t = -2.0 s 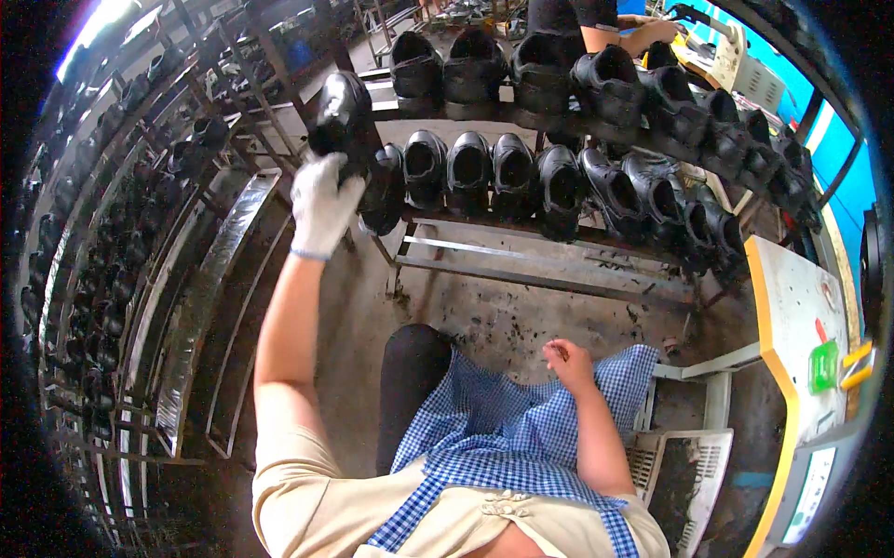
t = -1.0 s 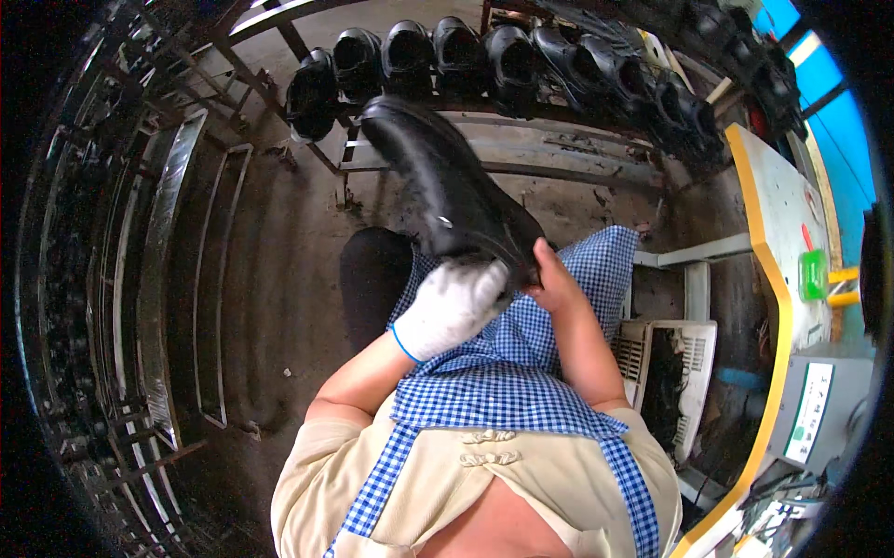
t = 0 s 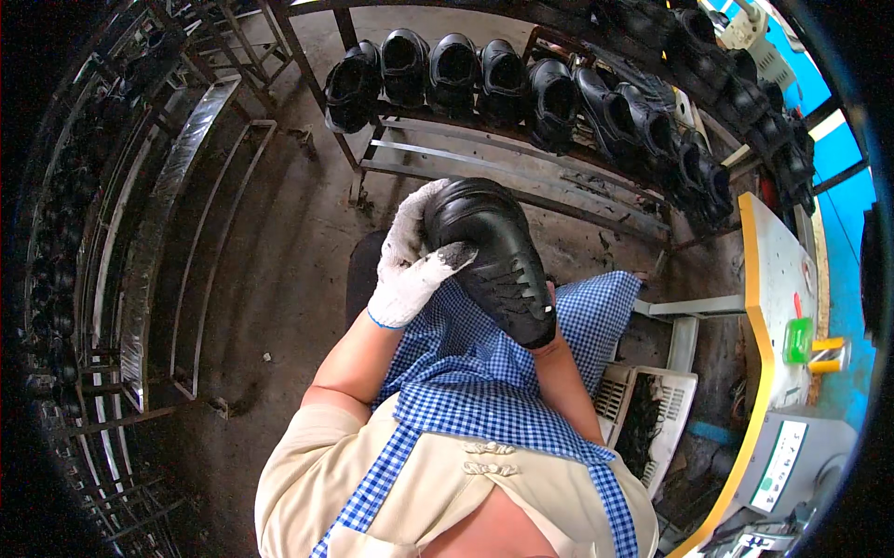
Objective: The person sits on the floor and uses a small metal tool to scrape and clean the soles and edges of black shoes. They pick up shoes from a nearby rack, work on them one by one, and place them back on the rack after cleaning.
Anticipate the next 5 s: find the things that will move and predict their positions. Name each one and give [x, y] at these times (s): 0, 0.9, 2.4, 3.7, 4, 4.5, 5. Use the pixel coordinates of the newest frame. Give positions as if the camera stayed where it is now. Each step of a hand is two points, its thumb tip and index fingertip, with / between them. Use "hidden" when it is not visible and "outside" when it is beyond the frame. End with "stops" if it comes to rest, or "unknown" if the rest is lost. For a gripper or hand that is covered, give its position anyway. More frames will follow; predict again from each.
black lace-up shoe: [492, 258] [520, 241] [479, 256] [487, 271] stops
small metal knife with yellow handle: hidden [626, 277] hidden [521, 273] [520, 267] [540, 275] [529, 266]
left hand: [471, 255]/[443, 184] [435, 213]/[426, 185] [436, 228]/[452, 220] [477, 275]/[494, 267] [475, 272]/[492, 264] [476, 272]/[492, 263] [482, 278]/[497, 266]
right hand: [543, 278]/[509, 268] [579, 298]/[590, 264] [530, 317]/[551, 265] [553, 301]/[531, 280] [552, 294]/[531, 273] [568, 302]/[547, 281] [556, 289]/[535, 269]

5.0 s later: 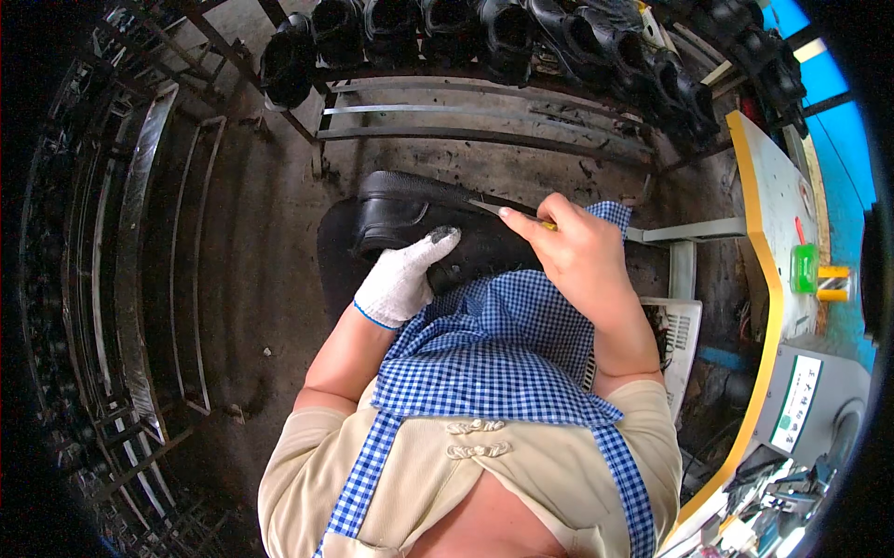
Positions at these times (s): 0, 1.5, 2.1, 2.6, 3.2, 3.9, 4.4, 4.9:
black lace-up shoe: [454, 226] [490, 227] [499, 219] [483, 220] [418, 237] [289, 128] outside outside
small metal knife with yellow handle: [500, 212] [568, 177] [600, 166] [597, 168] [551, 191] [487, 225] [563, 215] [633, 203]
left hand: [450, 233]/[466, 217] [415, 261]/[439, 260] [421, 307]/[420, 240] [415, 299]/[403, 217] [333, 265]/[307, 198] [344, 222]/[312, 171] outside [305, 64]/[319, 60]
right hand: [536, 233]/[507, 214] [523, 209]/[544, 188] [549, 190]/[563, 171] [571, 192]/[575, 174] [516, 252]/[499, 219] [474, 250]/[455, 221] [547, 235]/[533, 225] [616, 203]/[596, 206]

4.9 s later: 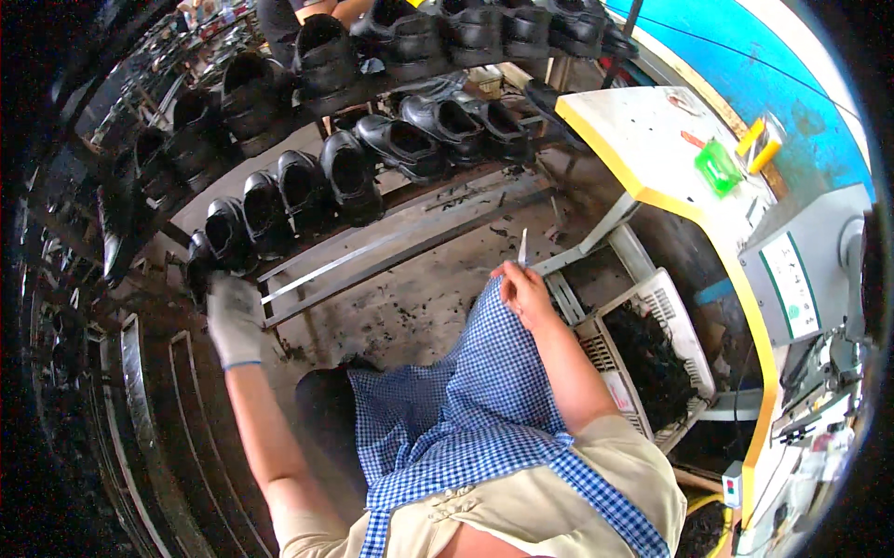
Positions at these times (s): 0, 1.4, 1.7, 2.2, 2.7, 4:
black lace-up shoe: [552, 112] [568, 130] [543, 195] [399, 320] [374, 381] [313, 380]
small metal knife with yellow handle: [522, 251] hidden [568, 184] [463, 260] [424, 317] [415, 417]
left hand: [219, 288]/[228, 279] [384, 307]/[382, 298] [384, 309]/[384, 297] [391, 338]/[428, 329] [367, 355]/[412, 343] [318, 377]/[341, 347]
right hand: [508, 262]/[494, 276] [582, 174]/[589, 169] [556, 195]/[565, 190] [437, 294]/[436, 279] [403, 351]/[406, 341] [396, 397]/[394, 395]

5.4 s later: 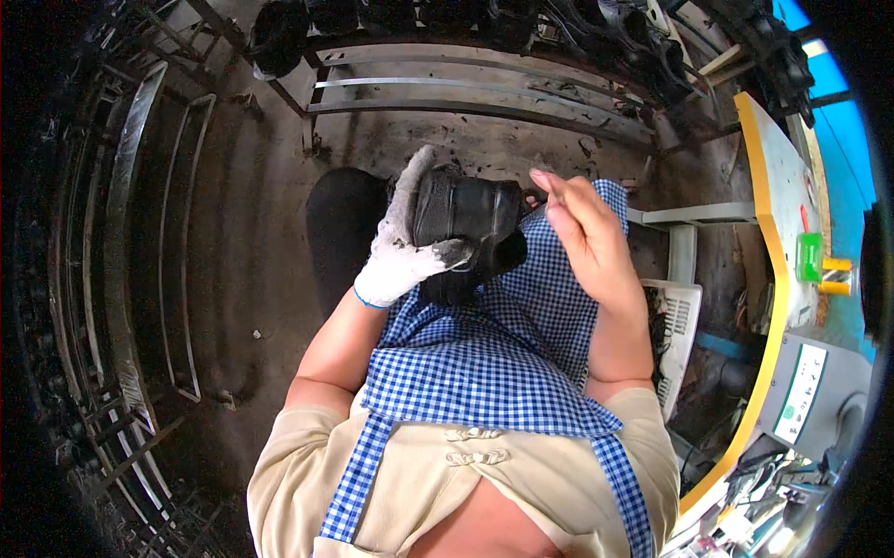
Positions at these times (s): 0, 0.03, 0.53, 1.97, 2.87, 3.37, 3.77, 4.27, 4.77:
black lace-up shoe: [468, 226] [469, 227] [478, 237] [438, 152] [510, 225] [520, 199] [504, 192] [476, 205] [465, 202]
small metal knife with yellow handle: hidden hidden [508, 213] [563, 195] [662, 180] [674, 187] [648, 189] [603, 193] [538, 200]
left hand: [476, 253]/[425, 154] [477, 254]/[430, 156] [484, 270]/[439, 161] [337, 138]/[353, 118] [397, 237]/[380, 206] [405, 239]/[379, 213] [436, 239]/[439, 210] [451, 231]/[466, 189] [461, 235]/[468, 191]
right hand: [540, 212]/[531, 178] [541, 218]/[535, 174] [555, 234]/[525, 216] [551, 204]/[543, 228] [606, 230]/[613, 195] [626, 222]/[627, 191] [582, 239]/[617, 187] [558, 246]/[579, 183] [583, 228]/[561, 198]

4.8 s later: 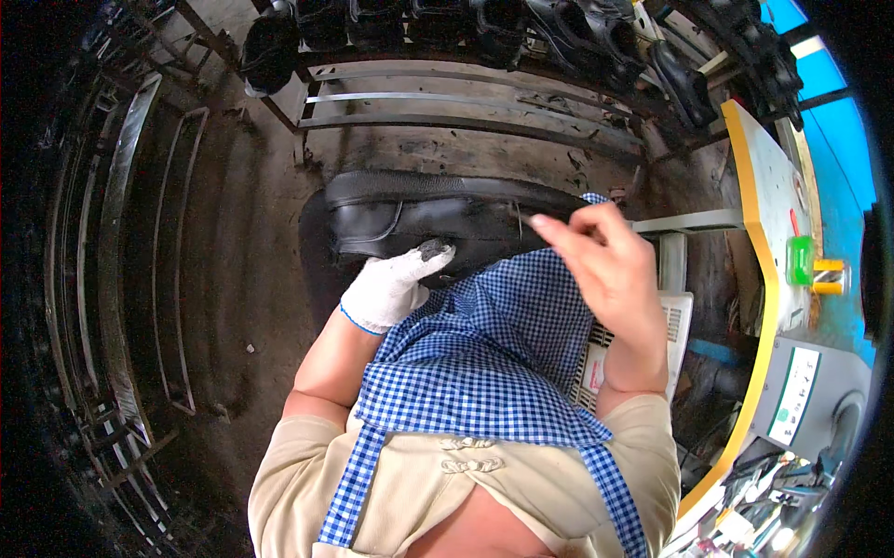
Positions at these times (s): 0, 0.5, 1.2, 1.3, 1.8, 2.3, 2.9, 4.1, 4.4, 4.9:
black lace-up shoe: [454, 220] [449, 229] [447, 231] [448, 231] [440, 239] [440, 235] [448, 232] [443, 233] stops
small metal knife with yellow handle: [525, 219] [508, 224] [512, 218] [499, 224] [474, 261] [498, 248] [527, 231] [517, 239] [512, 237] [509, 225]
left hand: [450, 253]/[458, 209] [461, 269]/[471, 218] [460, 276]/[473, 232] [463, 275]/[476, 242] [464, 285]/[475, 256] [457, 284]/[471, 256] [459, 271]/[466, 234] [454, 281]/[468, 255] [443, 284]/[460, 256] [450, 280]/[463, 249]
right hand: [569, 245]/[548, 216] [552, 249]/[515, 225] [525, 242]/[515, 206] [517, 238]/[510, 206] [508, 237]/[498, 220] [522, 221]/[526, 202] [561, 255]/[534, 236] [561, 260]/[536, 247] [554, 259]/[529, 242] [536, 249]/[526, 224]

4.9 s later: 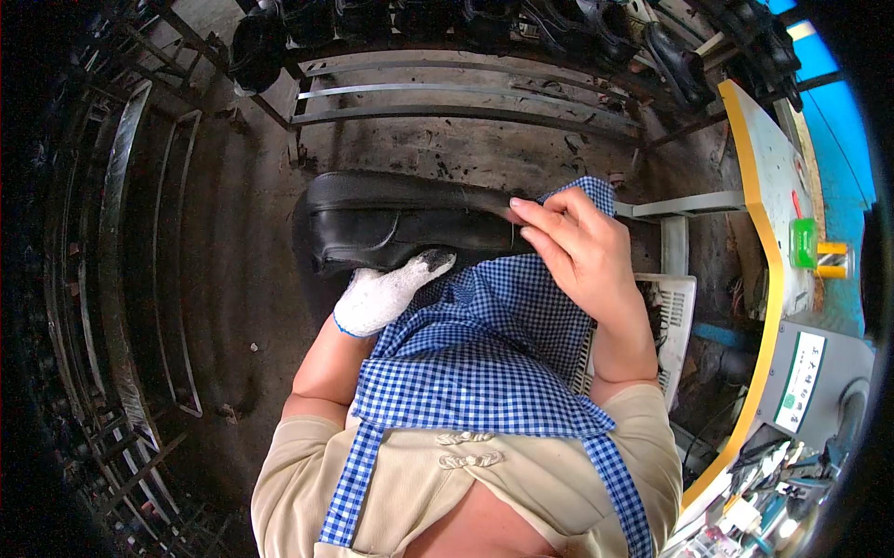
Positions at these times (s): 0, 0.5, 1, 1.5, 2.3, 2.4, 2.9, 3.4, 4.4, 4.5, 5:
black lace-up shoe: [430, 223] [420, 232] [427, 238] [430, 241] [428, 241] [427, 242] [440, 236] [443, 232] [458, 230] [478, 218] [483, 219]
small metal knife with yellow handle: [500, 212] [455, 256] [475, 269] [477, 266] [485, 267] [484, 269] [520, 227] [517, 229] [599, 197] [614, 218] [563, 203]
left hand: [443, 270]/[455, 239] [455, 285]/[455, 253] [470, 290]/[475, 263] [471, 293]/[476, 266] [471, 292]/[479, 263] [468, 291]/[474, 261] [460, 286]/[462, 256] [439, 292]/[460, 264] [431, 269]/[436, 242] [409, 230]/[436, 211] [409, 227]/[454, 231]
right hand: [529, 236]/[517, 210] [492, 240]/[486, 220] [512, 246]/[513, 235] [512, 245]/[516, 232] [509, 249]/[511, 239] [506, 249]/[510, 239] [518, 212]/[533, 201] [553, 256]/[524, 233] [568, 227]/[600, 178] [567, 232]/[607, 179] [516, 212]/[554, 169]

